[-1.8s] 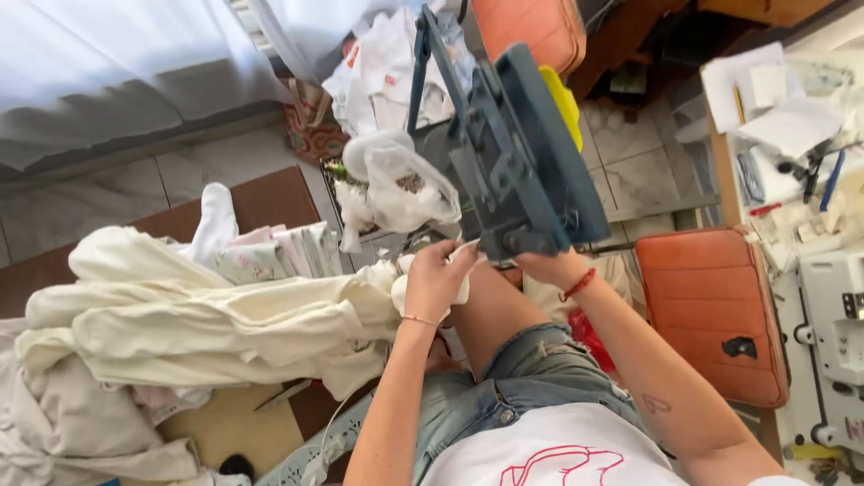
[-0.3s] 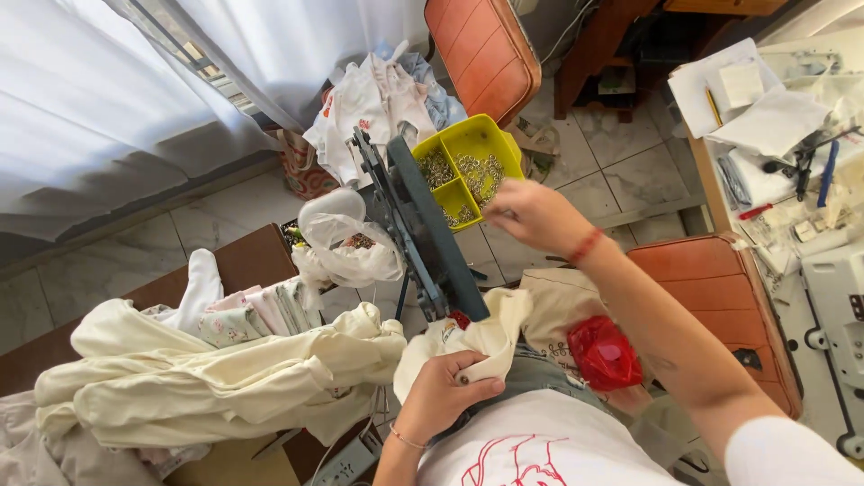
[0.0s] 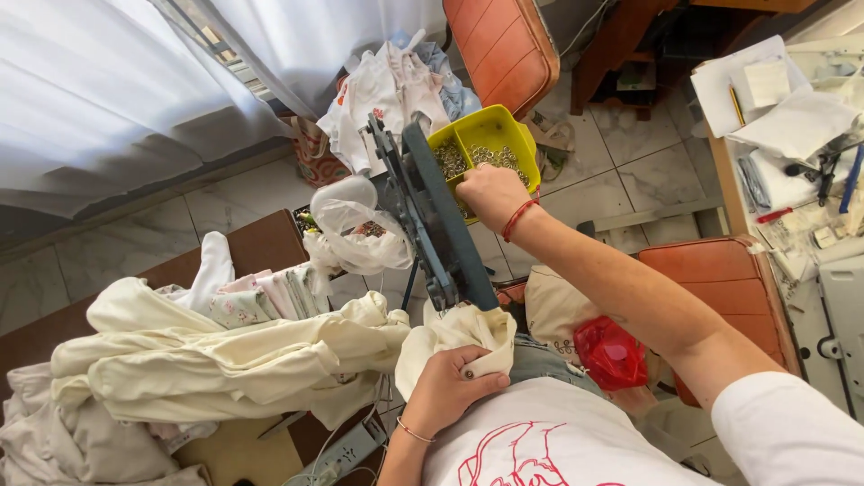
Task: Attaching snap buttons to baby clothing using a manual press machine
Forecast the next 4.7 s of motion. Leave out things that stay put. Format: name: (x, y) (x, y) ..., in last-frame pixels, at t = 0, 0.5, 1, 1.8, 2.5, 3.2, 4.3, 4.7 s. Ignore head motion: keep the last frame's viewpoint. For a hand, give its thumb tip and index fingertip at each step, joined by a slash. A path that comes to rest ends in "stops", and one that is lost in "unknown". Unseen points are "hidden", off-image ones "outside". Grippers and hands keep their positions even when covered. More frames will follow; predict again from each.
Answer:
cream baby garment: (456, 340) (442, 343) (439, 341) (442, 341) (433, 350) (431, 358) (478, 356) (475, 352)
left hand: (509, 378)/(502, 372) (502, 381)/(500, 362) (505, 379)/(496, 361) (501, 378)/(499, 360) (501, 383)/(493, 362) (499, 389)/(492, 366) (426, 428)/(415, 408) (441, 408)/(419, 387)
right hand: (472, 197)/(471, 200) (459, 199)/(465, 198) (463, 213)/(465, 216) (488, 176)/(491, 172) (471, 243)/(472, 241) (452, 299)/(451, 288) (516, 363)/(499, 360) (510, 348)/(503, 344)

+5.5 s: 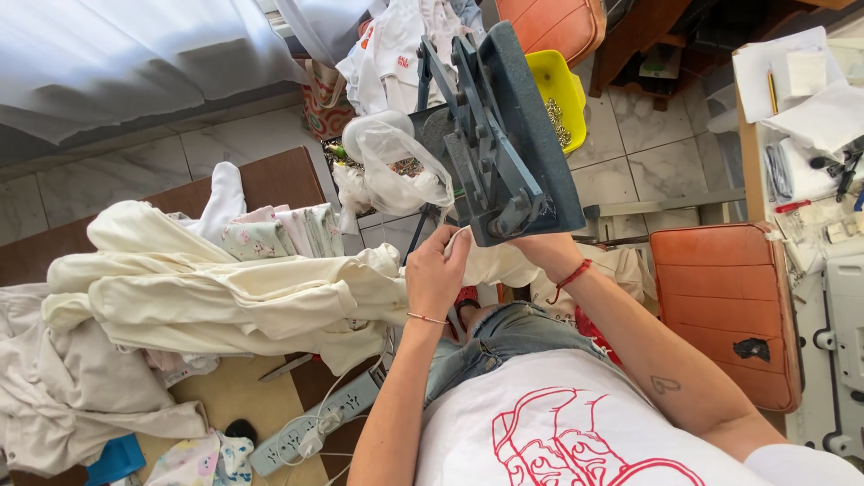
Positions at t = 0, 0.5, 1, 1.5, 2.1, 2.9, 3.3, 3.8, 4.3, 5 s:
cream baby garment: (493, 263) (490, 266) (492, 274) (512, 276) (622, 236) (521, 277) (517, 275) (533, 279) (506, 287) (481, 299)
left hand: (465, 236)/(468, 241) (462, 239)/(458, 239) (468, 239)/(463, 240) (431, 291)/(440, 273) (637, 304)/(653, 322) (555, 331)/(570, 347) (546, 333)/(562, 347) (558, 343)/(576, 361) (532, 348)/(555, 363) (507, 354)/(532, 368)
right hand: (486, 230)/(496, 200) (495, 258)/(505, 236) (503, 237)/(512, 221) (546, 262)/(537, 265) (552, 154)/(550, 156) (509, 163)/(516, 158) (503, 224)/(490, 211) (535, 109)/(537, 108) (551, 113)/(548, 112) (509, 207)/(509, 199)

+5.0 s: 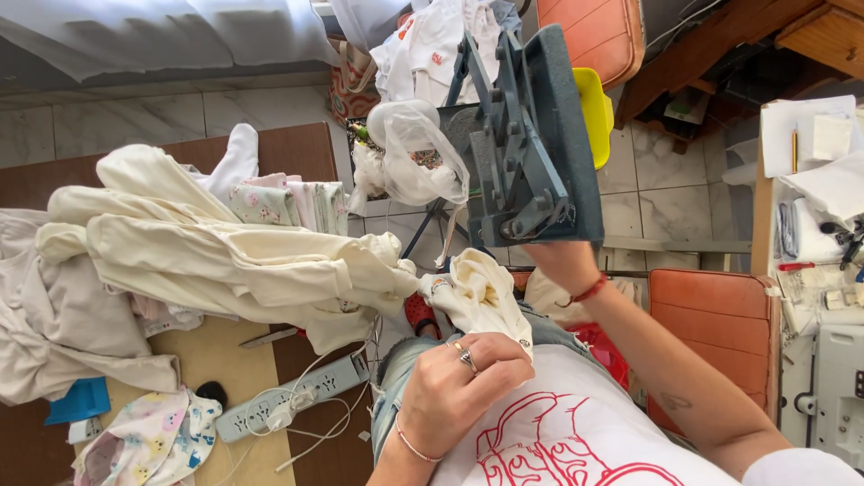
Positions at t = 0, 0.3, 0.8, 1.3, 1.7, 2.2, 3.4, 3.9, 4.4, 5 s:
cream baby garment: (482, 297) (474, 297) (476, 295) (468, 300) (458, 312) (426, 346) (450, 297) (463, 293) (486, 272) (485, 254)
left hand: (499, 356)/(521, 373) (502, 359)/(520, 372) (501, 356)/(520, 371) (461, 375)/(469, 385) (448, 394)/(452, 410) (438, 403)/(437, 414) (410, 377)/(414, 351) (448, 322)/(446, 324) (485, 246)/(483, 248) (477, 234)/(472, 238)
right hand: (520, 215)/(521, 207) (492, 242)/(494, 236) (492, 243)/(492, 237) (502, 347)/(500, 349) (460, 371)/(449, 345) (421, 357)/(416, 353) (434, 352)/(428, 349) (463, 308)/(464, 315) (513, 265)/(510, 267) (509, 255)/(510, 249)

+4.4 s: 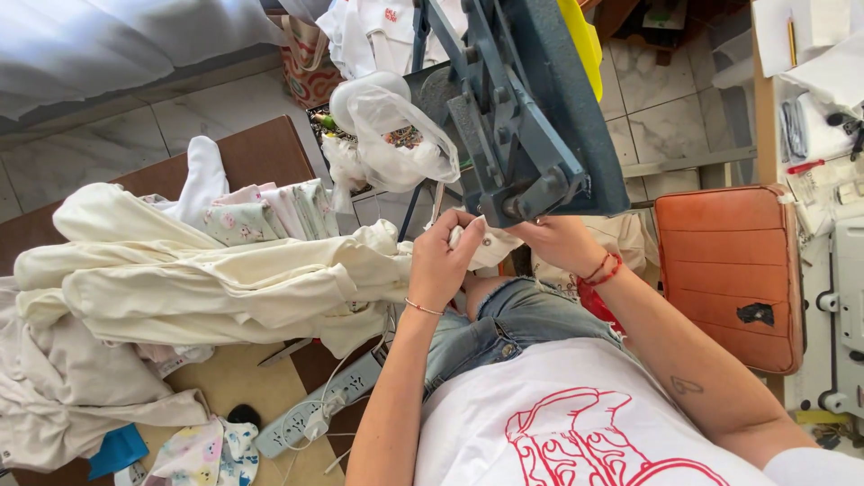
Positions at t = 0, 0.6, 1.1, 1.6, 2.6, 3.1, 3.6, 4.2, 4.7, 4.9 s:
cream baby garment: (489, 248) (483, 230) (483, 239) (490, 258) (520, 264) (555, 246) (563, 264) (506, 279) (515, 271) (519, 274)
left hand: (483, 224)/(481, 226) (471, 213)/(466, 217) (469, 215)/(467, 221) (475, 233)/(473, 225) (512, 296)/(525, 309) (565, 285)/(528, 274) (586, 314)/(555, 328) (534, 330)/(510, 354) (536, 322)/(511, 346) (539, 325)/(514, 348)
right hand: (514, 233)/(512, 236) (508, 224)/(508, 217) (518, 216)/(511, 209) (503, 243)/(509, 242) (542, 299)/(528, 298) (553, 269)/(552, 272) (523, 71)/(520, 78) (520, 96)/(526, 96) (517, 172)/(507, 177) (549, 89)/(548, 79)

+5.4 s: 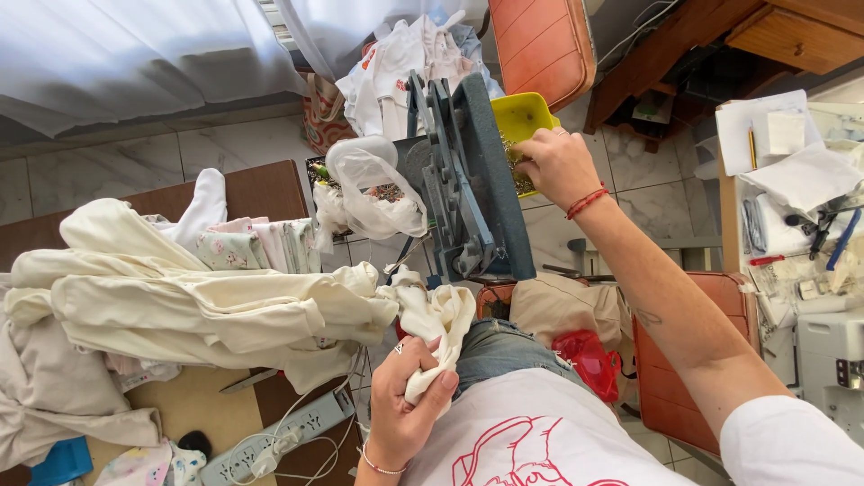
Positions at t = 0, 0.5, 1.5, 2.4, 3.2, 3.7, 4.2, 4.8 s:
cream baby garment: (436, 321) (437, 328) (418, 336) (417, 340) (416, 406) (458, 395) (494, 368) (480, 370)
left hand: (449, 371)/(433, 392) (448, 375)/(430, 395) (440, 377)/(425, 397) (398, 428)/(387, 429) outside (614, 396)/(602, 365) (636, 399)/(620, 376) (632, 355)/(630, 343)
right hand: (519, 163)/(517, 153) (521, 163)/(520, 160) (462, 260)/(443, 238) (477, 316)/(454, 321) (562, 340)/(554, 325) (680, 381)/(652, 384) (712, 372)/(688, 364) (680, 363)/(687, 350)

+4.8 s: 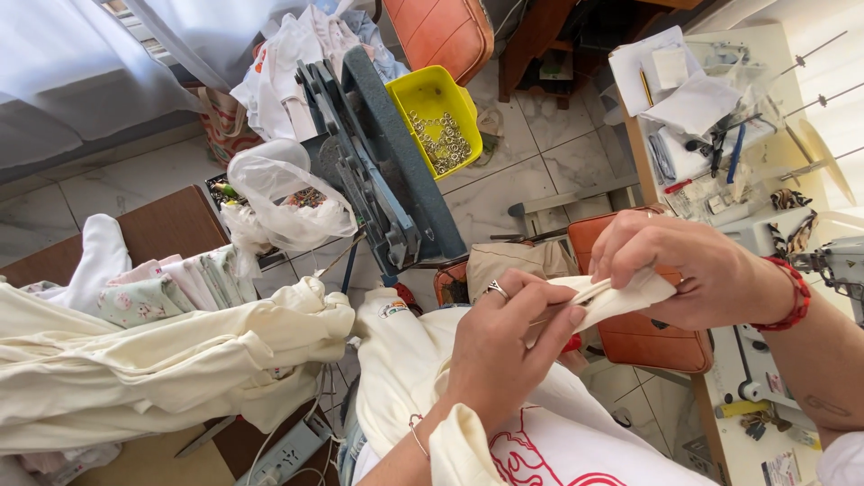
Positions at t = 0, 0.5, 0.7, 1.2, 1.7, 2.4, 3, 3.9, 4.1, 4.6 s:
cream baby garment: (432, 364) (413, 372) (398, 381) (412, 318) (390, 282) (399, 276) (393, 293) (436, 282) (433, 279) (442, 283)
left hand: (573, 310)/(569, 299) (529, 307)/(528, 297) (492, 305)/(491, 303) (395, 291)/(400, 289) (367, 265)/(373, 270) (373, 266)/(378, 271) (379, 296)/(384, 293) (442, 300)/(441, 293) (450, 293)/(435, 294) (453, 304)/(431, 311)
right hand: (617, 305)/(620, 292) (575, 317)/(570, 303) (510, 299)/(505, 286) (429, 276)/(431, 281) (419, 247)/(401, 236) (424, 247)/(420, 226) (433, 293)/(412, 275) (456, 290)/(446, 273) (462, 286)/(459, 279) (424, 142)/(418, 142)

